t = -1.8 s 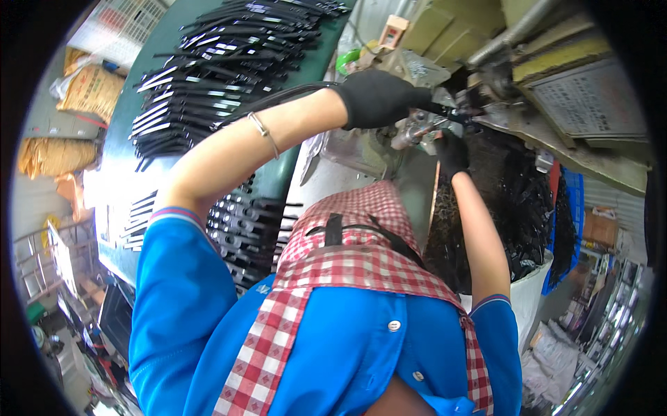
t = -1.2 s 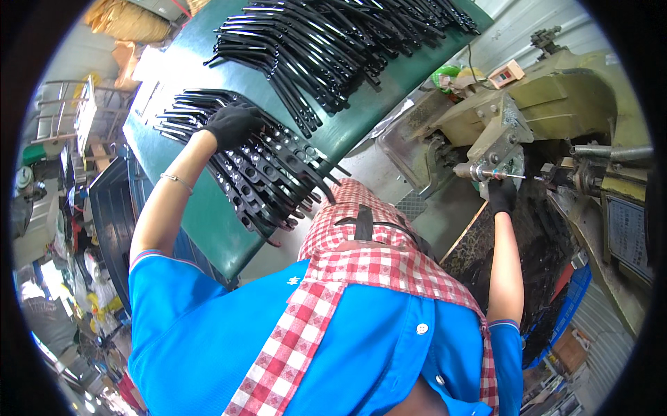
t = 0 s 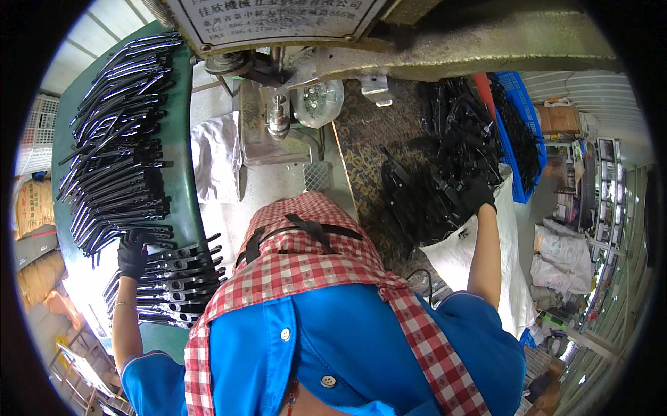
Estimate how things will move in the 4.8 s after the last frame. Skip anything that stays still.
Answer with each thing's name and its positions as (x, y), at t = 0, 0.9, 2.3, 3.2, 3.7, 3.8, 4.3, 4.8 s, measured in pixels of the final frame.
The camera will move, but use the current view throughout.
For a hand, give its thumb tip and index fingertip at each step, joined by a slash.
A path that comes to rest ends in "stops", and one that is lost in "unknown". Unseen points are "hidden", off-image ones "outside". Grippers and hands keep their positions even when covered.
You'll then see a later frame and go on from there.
black bent wiper arm: (130, 235) (169, 209) (193, 121) (197, 113) (185, 138) (150, 191) (133, 250) (136, 267)
black wiper hinge head: (466, 191) (328, 146) (313, 99) (327, 109) (297, 93) (250, 141) (177, 228) (178, 245)
left hand: (142, 249)/(142, 236) (227, 194)/(216, 181) (244, 117)/(233, 106) (242, 115)/(240, 101) (234, 128)/(243, 111) (197, 169)/(196, 159) (148, 238)/(154, 227) (151, 252)/(148, 246)
right hand: (459, 190)/(461, 182) (317, 165)/(325, 142) (302, 112)/(309, 85) (308, 158)/(307, 152) (309, 96)/(317, 93) (315, 99)/(324, 96) (318, 99)/(325, 97) (321, 95)/(323, 90)

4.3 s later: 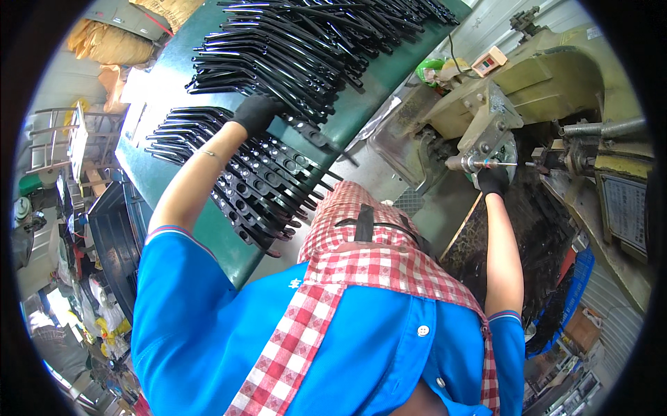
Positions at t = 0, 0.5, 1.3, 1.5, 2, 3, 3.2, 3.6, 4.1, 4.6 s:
black bent wiper arm: (258, 108) (245, 123) (267, 122) (267, 122) hidden hidden hidden hidden hidden hidden
black wiper hinge head: (313, 135) (299, 148) (304, 147) (304, 147) (304, 147) hidden hidden hidden hidden hidden
black bent wiper arm: hidden hidden (262, 80) (280, 66) (377, 93) (418, 147) (436, 122) (452, 102) (450, 102) (446, 100)
black wiper hinge head: hidden hidden hidden hidden (526, 265) (505, 212) (504, 184) (505, 174) (505, 176) (503, 179)
left hand: (270, 113)/(284, 111) (262, 126)/(262, 119) (260, 83)/(282, 70) (276, 74)/(299, 62) (398, 116)/(402, 102) (446, 177)/(439, 161) (461, 153)/(456, 136) (474, 134)/(468, 117) (466, 137)/(472, 126) (461, 133)/(468, 122)
right hand: (483, 163)/(486, 166) (488, 164)/(490, 161) (505, 156)/(502, 154) (512, 195)/(516, 192) (533, 262)/(535, 257) (548, 225)/(540, 227) (534, 191)/(540, 187) (528, 182)/(533, 178) (507, 182)/(499, 181) (489, 168)/(484, 168)

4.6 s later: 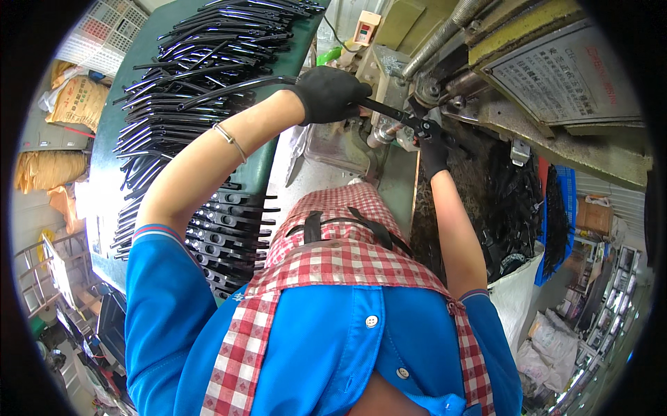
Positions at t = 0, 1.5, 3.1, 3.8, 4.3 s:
black bent wiper arm: (328, 90) (183, 199) hidden hidden hidden
black wiper hinge head: (429, 130) (232, 200) hidden hidden hidden
black bent wiper arm: hidden hidden (308, 141) (312, 121) (323, 93)
black wiper hinge head: hidden hidden (447, 166) (430, 135) (425, 122)
left hand: (360, 112)/(361, 98) (182, 165)/(187, 151) (351, 158)/(327, 144) (356, 134)/(336, 122) (355, 110)/(348, 97)
right hand: (416, 125)/(412, 127) (422, 115)/(422, 110) (439, 175)/(448, 155) (422, 147)/(435, 128) (418, 134)/(429, 114)

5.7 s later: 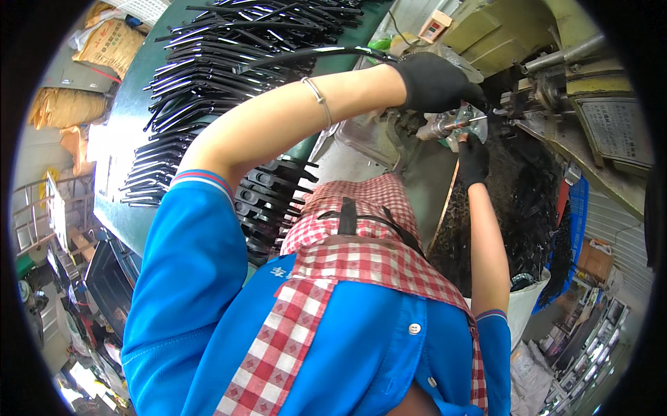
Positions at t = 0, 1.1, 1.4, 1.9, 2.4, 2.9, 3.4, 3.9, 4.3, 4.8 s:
black bent wiper arm: hidden hidden hidden (264, 66) (318, 83) (393, 110) (372, 104) (380, 96) (393, 93) (412, 69)
black wiper hinge head: hidden hidden hidden hidden (509, 251) (509, 165) (493, 149) (480, 167) (486, 150) (490, 134)
left hand: (459, 103)/(475, 105) (229, 141)/(242, 133) (208, 122)/(217, 113) (266, 75)/(287, 62) (327, 95)/(348, 85) (431, 133)/(429, 117) (409, 125)/(397, 114) (414, 129)/(396, 111) (428, 119)/(409, 105) (445, 102)/(426, 86)
right hand: (460, 136)/(463, 136) (477, 116)/(476, 114) (488, 169)/(494, 165) (493, 257)/(500, 254) (503, 251)/(510, 246) (535, 184)/(532, 166) (489, 200)/(496, 199) (471, 185)/(477, 167) (483, 161)/(495, 144) (488, 154)/(501, 130)

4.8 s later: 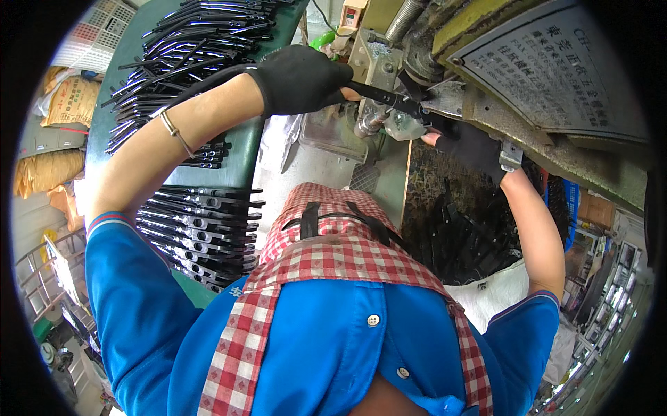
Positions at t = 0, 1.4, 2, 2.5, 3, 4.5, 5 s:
black bent wiper arm: (307, 76) (311, 78) (206, 167) (174, 184) hidden hidden hidden
black wiper hinge head: (425, 114) (411, 114) (290, 180) (228, 180) hidden hidden hidden
black wiper hinge head: hidden hidden hidden hidden hidden (447, 155) (432, 141)
left hand: (352, 99)/(331, 87) (355, 101)/(369, 80) (236, 178)/(241, 169) (188, 180)/(189, 173) (180, 171)/(181, 160) (337, 156)/(329, 138) (338, 150)/(329, 139)
right hand: (424, 139)/(441, 105) (404, 117)/(410, 116) (405, 111)/(412, 112) (417, 105)/(420, 107) (403, 97)/(402, 89) (512, 143)/(499, 141) (441, 130)/(429, 134)

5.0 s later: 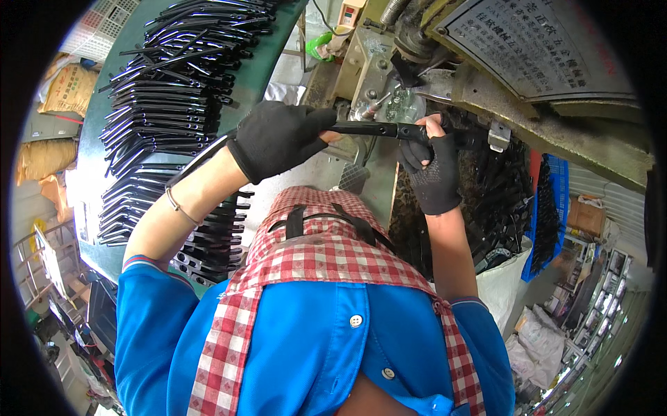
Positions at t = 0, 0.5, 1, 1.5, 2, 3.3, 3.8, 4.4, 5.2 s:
black bent wiper arm: (287, 127) (265, 113) (271, 113) (281, 88) (292, 72) (318, 67) (170, 166) hidden hidden
black wiper hinge head: (422, 133) (402, 122) (411, 147) (424, 123) (427, 112) (406, 102) (236, 165) hidden hidden
left hand: (329, 137)/(321, 127) (309, 123)/(295, 113) (312, 132)/(294, 120) (327, 104)/(306, 92) (335, 92)/(322, 80) (352, 93)/(374, 83) (188, 164)/(195, 153) (174, 160)/(179, 146) (144, 139)/(148, 133)
right hand: (431, 123)/(420, 126) (385, 182)/(392, 170) (401, 167)/(415, 155) (415, 140)/(423, 116) (417, 132)/(428, 105) (400, 111)/(405, 110) (401, 111)/(405, 111) (388, 87)/(386, 84) (483, 103)/(490, 104)

